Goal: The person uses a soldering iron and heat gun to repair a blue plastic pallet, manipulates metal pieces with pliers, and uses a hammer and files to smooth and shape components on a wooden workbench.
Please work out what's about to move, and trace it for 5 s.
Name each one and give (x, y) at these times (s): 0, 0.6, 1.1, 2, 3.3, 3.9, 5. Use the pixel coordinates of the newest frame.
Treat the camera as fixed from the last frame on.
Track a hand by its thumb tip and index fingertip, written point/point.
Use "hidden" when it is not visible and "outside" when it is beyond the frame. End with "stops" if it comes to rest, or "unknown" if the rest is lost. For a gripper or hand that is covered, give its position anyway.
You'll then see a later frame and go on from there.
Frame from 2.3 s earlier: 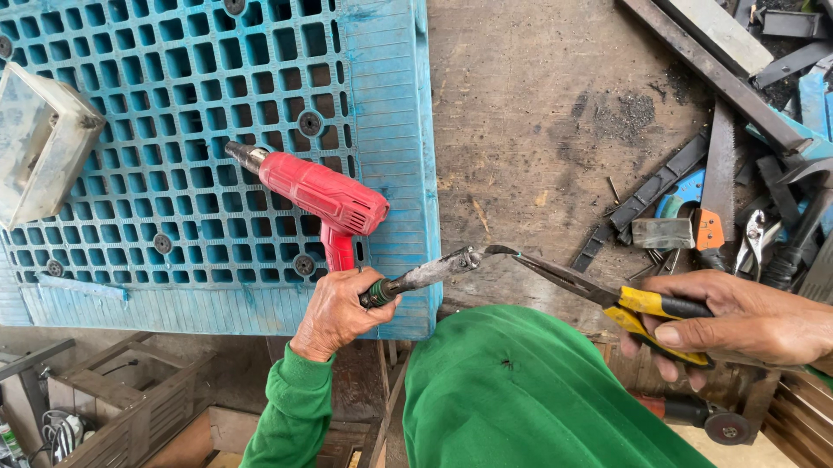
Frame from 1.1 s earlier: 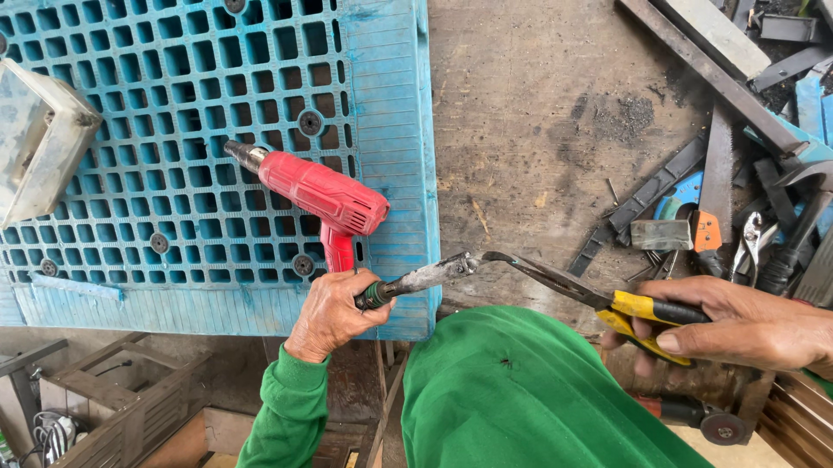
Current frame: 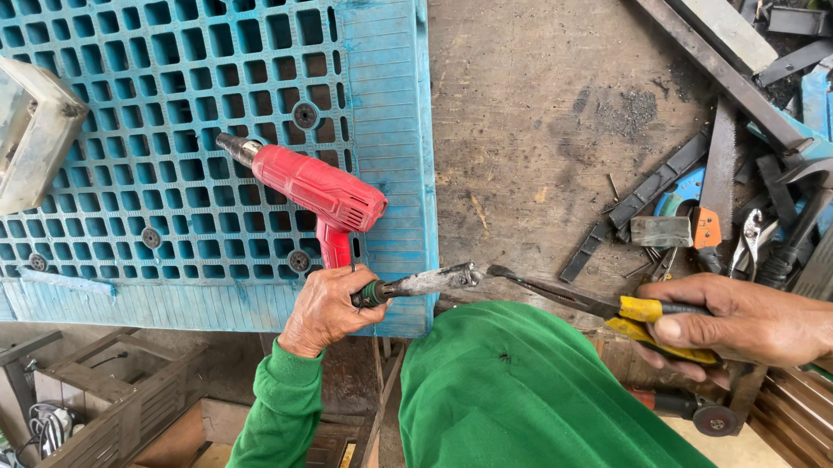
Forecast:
soldering iron with green grip: (411, 283) (410, 290) (414, 311) (416, 364) (420, 357) (440, 344) (434, 317)
yellow-handled needle-nose pliers: (620, 313) (619, 323) (597, 328) (523, 315) (530, 300) (569, 276) (552, 320)
left hand: (385, 297)/(372, 290) (379, 302)/(367, 289) (383, 327)/(373, 316) (386, 425)/(390, 420) (387, 411)/(391, 423) (416, 405)/(413, 401) (407, 347)/(395, 325)
right hand: (655, 326)/(654, 345) (644, 338)/(649, 344) (625, 390)/(610, 373) (505, 406)/(525, 398) (519, 384)/(541, 375) (557, 367)/(579, 355) (572, 412)/(593, 392)

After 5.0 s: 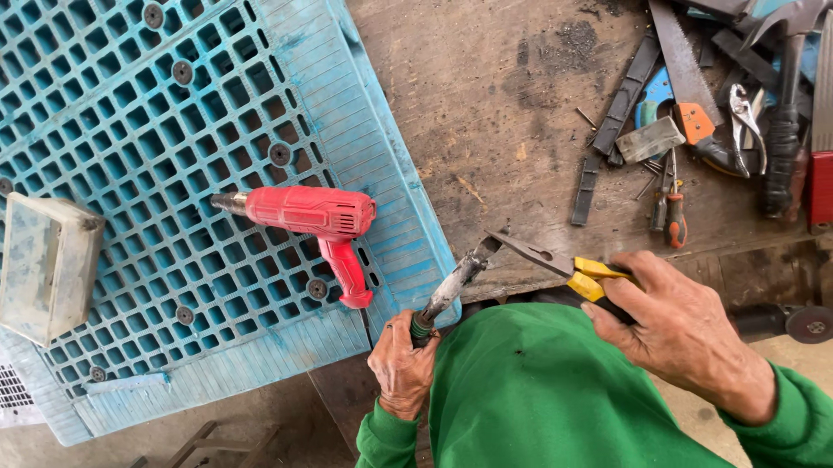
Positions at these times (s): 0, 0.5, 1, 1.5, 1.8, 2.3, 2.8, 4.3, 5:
soldering iron with green grip: (446, 291) (463, 275) (536, 236) (639, 214) (678, 177) (676, 171) (682, 163) (593, 137) (582, 208)
yellow-handled needle-nose pliers: (575, 272) (576, 212) (572, 215) (598, 196) stops
small grey sharpening stone: (649, 140) (649, 140) (649, 140) (649, 140) (649, 140) (649, 140) (649, 140) (649, 140) (684, 190)
claw hammer with black wrapped handle: (785, 110) (785, 110) (785, 110) (785, 110) (785, 110) (797, 117) (735, 120) stops
left hand: (433, 329)/(411, 309) (469, 321)/(451, 306) (542, 286)/(525, 272) (634, 271)/(615, 250) (683, 240)/(657, 224) (682, 227)/(661, 212) (686, 221)/(662, 201) (620, 194)/(594, 190) (596, 251)/(573, 243)
right hand: (593, 312)/(605, 285) (581, 246)/(597, 231) (572, 235)/(594, 221) (725, 204)/(738, 198) (828, 185)/outside (821, 169)/outside outside outside (744, 173)/(734, 168)

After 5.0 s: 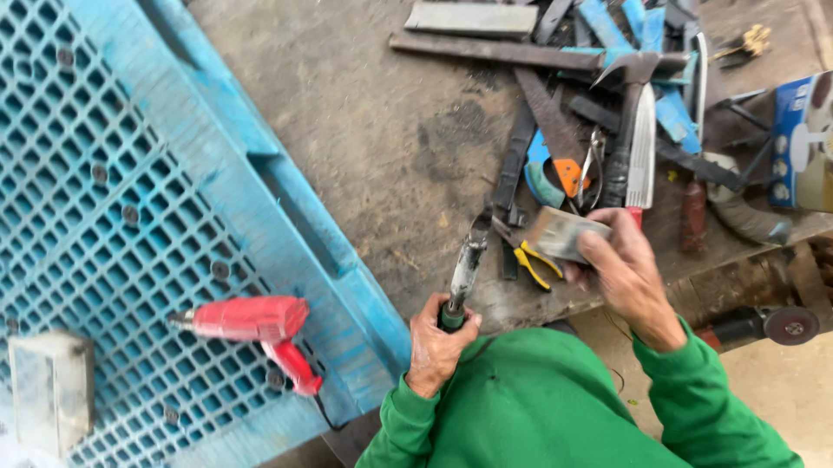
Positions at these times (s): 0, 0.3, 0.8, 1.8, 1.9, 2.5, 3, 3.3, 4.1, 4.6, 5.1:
soldering iron with green grip: (463, 276) (469, 294) (458, 308) (449, 312) (449, 317) (443, 315) (393, 318) (393, 315) (416, 287) (454, 290) (514, 290)
small grey sharpening stone: (568, 237) (532, 256) (516, 264) (496, 265) (500, 267) (496, 210) (527, 302) (480, 278) (468, 258) stops
claw hammer with black wrapped handle: (625, 140) (625, 140) (625, 140) (625, 140) (625, 140) (625, 140) (625, 140) (625, 140) (599, 167) (586, 148) (586, 148)
large knife with red handle: (640, 169) (640, 169) (640, 169) (640, 169) (640, 169) (640, 169) (640, 169) (640, 169) (640, 169) (640, 169) (624, 193)
left hand: (478, 314)/(461, 307) (478, 332)/(463, 327) (467, 346)/(454, 341) (457, 349)/(444, 341) (456, 349)/(443, 342) (454, 356)/(440, 353) (424, 358)/(409, 362) (415, 359)/(403, 362) (425, 330)/(413, 334) (458, 339)/(444, 339) (512, 340)/(497, 338)
right hand: (581, 235)/(581, 226) (552, 264)/(549, 248) (523, 269)/(520, 260) (495, 259)/(494, 256) (497, 251)/(496, 251) (506, 223)/(503, 233) (512, 325)/(497, 330) (490, 289)/(482, 280) (568, 256)/(568, 247) (564, 274)/(572, 261) (599, 262)/(602, 239)

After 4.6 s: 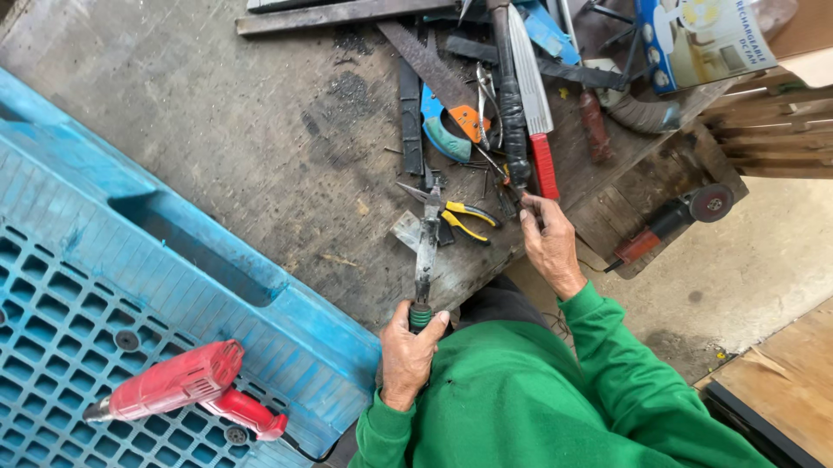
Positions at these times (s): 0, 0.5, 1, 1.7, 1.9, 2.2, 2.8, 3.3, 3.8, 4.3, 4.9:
soldering iron with green grip: (424, 266) (483, 243) (485, 228) (498, 202) (504, 204) (512, 205) (426, 261) (407, 300) (380, 321) (371, 306) (368, 309)
large knife with red handle: (535, 110) (561, 114) (579, 113) (524, 136) (505, 126) stops
slim pointed metal file: hidden hidden hidden (584, 77) (584, 77) (588, 93) (596, 126) (515, 243) (445, 295) (390, 260) (382, 249)
left hand: (445, 313)/(432, 319) (498, 293)/(483, 297) (508, 278)/(492, 283) (518, 255)/(503, 257) (522, 256)/(508, 254) (527, 259)/(510, 261) (450, 297)/(446, 292) (425, 341)/(417, 338) (403, 356)/(403, 362) (392, 342)/(390, 344) (389, 340)/(389, 348)
right hand: (524, 213)/(528, 198) (553, 188)/(548, 166) (604, 124)/(599, 105) (577, 119)/(561, 102) (595, 94)/(591, 81) (553, 90)/(574, 66) (610, 151)/(591, 143) (526, 291)/(513, 256) (470, 308)/(458, 281) (441, 257)/(396, 233) (429, 238)/(387, 213)

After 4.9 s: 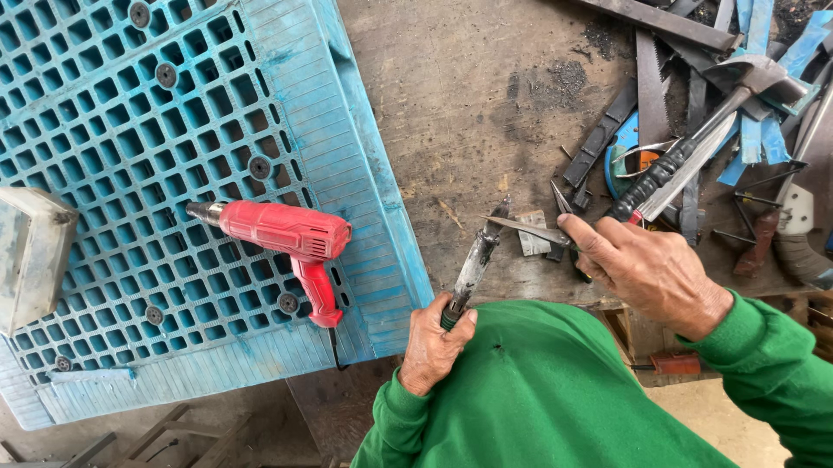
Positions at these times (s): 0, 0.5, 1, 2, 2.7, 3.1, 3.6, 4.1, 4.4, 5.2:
soldering iron with green grip: (470, 273) (467, 277) (459, 280) (448, 282) (453, 280) (447, 277) (446, 279) (456, 273) (453, 274) (441, 283)
slim pointed metal file: (549, 235) (549, 229) (549, 223) (563, 211) (520, 231) (543, 214) (542, 213) (516, 228) (522, 212) (544, 245)
left hand: (476, 312)/(466, 317) (470, 314)/(457, 319) (461, 316)/(448, 315) (453, 317)/(437, 325) (456, 315)/(439, 323) (455, 316)/(441, 323) (451, 316)/(443, 324) (455, 311)/(439, 317) (454, 311)/(437, 318) (451, 324)/(445, 330)
right hand: (585, 252)/(570, 208) (596, 226)/(582, 185) (573, 241)/(555, 199) (584, 228)/(563, 187) (566, 253)/(539, 207) (574, 234)/(548, 188) (577, 234)/(550, 189) (562, 239)/(533, 194) (557, 235)/(532, 194) (554, 259)/(543, 218)

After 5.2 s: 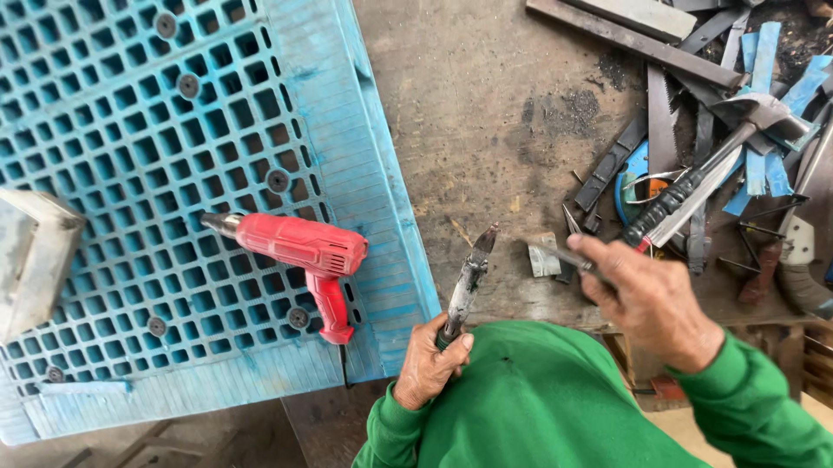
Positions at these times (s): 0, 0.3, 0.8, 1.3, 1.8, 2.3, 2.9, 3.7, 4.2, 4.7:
soldering iron with green grip: (462, 296) (467, 329) (446, 358) (411, 373) (405, 370) (421, 372) (435, 362) (477, 347) (489, 347) (479, 341)
slim pointed metal file: (578, 261) (530, 295) (567, 320) (564, 326) (549, 356) (502, 374) (524, 390) (593, 330) (592, 321) (669, 276)
left hand: (472, 337)/(464, 344) (473, 371)/(473, 376) (442, 406)/(441, 418) (393, 421)/(393, 431) (392, 415)/(386, 415) (401, 416)/(390, 415) (413, 411)/(409, 392) (455, 384)/(444, 366) (472, 381)/(459, 364) (484, 394)/(459, 367)
right hand: (583, 275)/(575, 235) (547, 316)/(538, 277) (552, 327)/(553, 289) (545, 343)/(549, 313) (528, 377)/(536, 342) (526, 402)/(525, 363) (528, 413)/(543, 381) (617, 356)/(606, 314) (631, 338)/(615, 294) (665, 296)/(665, 262)

